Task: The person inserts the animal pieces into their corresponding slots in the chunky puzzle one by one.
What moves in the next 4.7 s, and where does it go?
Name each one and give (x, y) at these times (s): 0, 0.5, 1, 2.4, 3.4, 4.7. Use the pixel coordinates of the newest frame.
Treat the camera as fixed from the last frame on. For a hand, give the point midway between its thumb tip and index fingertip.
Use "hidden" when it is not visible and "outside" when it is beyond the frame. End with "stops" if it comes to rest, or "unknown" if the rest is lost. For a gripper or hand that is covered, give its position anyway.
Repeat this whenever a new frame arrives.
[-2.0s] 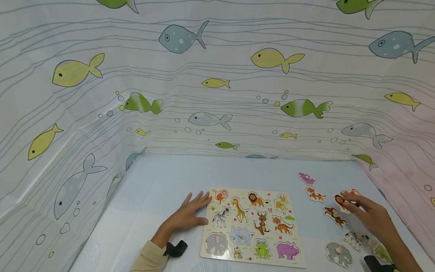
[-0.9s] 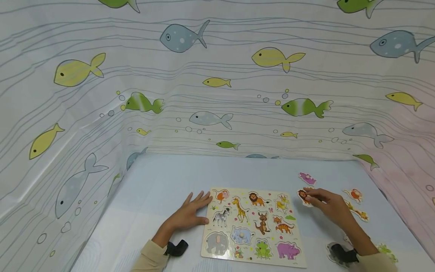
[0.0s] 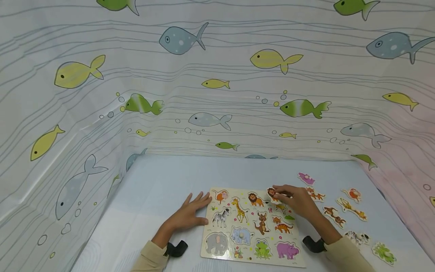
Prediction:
lion puzzle piece: (273, 194) (264, 194) (259, 195) (254, 198) stops
right hand: (271, 196) (261, 196) (256, 197) (251, 201) stops

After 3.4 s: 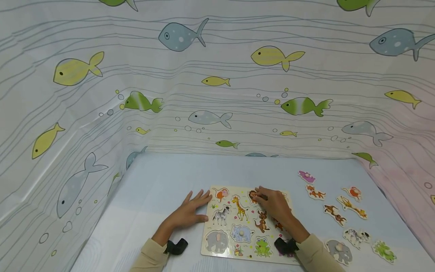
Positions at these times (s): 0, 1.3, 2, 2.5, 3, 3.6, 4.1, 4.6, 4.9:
right hand: (251, 199) (251, 198) (262, 184) (290, 178) (308, 179) (313, 183) (314, 187) (312, 191) (312, 191)

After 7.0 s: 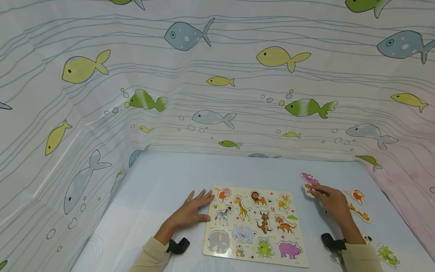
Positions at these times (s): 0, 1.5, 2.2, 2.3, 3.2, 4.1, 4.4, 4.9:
orange tiger puzzle piece: (311, 190) (283, 184) (269, 185) (267, 184) (249, 186) (237, 188) (232, 187) (226, 190)
right hand: (309, 190) (281, 183) (267, 185) (264, 185) (246, 187) (234, 189) (229, 189) (221, 192)

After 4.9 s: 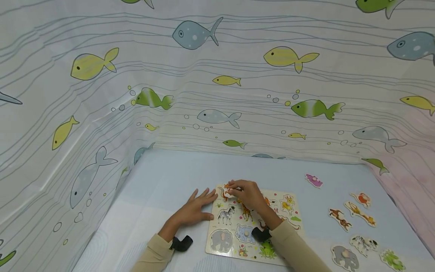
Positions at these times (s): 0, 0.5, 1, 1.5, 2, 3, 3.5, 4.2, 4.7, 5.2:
orange tiger puzzle piece: (230, 190) (234, 190) (241, 190) (250, 192) (260, 195) (278, 204) (283, 210) (284, 216) (286, 221) (286, 222)
right hand: (225, 192) (230, 192) (237, 192) (246, 194) (256, 197) (274, 206) (280, 212) (281, 218) (284, 223) (283, 224)

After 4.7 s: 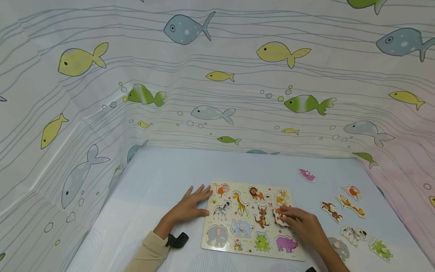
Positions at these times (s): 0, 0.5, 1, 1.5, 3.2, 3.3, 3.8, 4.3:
right hand: (278, 217) (277, 218) (276, 220) (276, 220) (331, 189) (341, 186) (358, 185) (355, 185)

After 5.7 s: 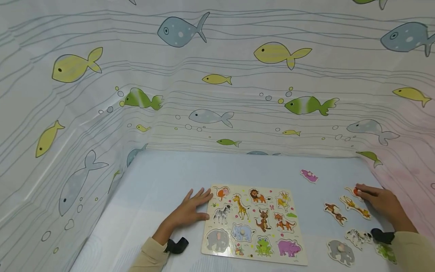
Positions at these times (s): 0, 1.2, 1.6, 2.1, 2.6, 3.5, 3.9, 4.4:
orange monkey puzzle piece: (355, 191) (343, 181) (319, 181) (296, 182) (286, 180) (270, 182) (263, 181) (252, 182)
right hand: (355, 189) (342, 180) (317, 180) (294, 181) (283, 180) (268, 181) (260, 181) (249, 181)

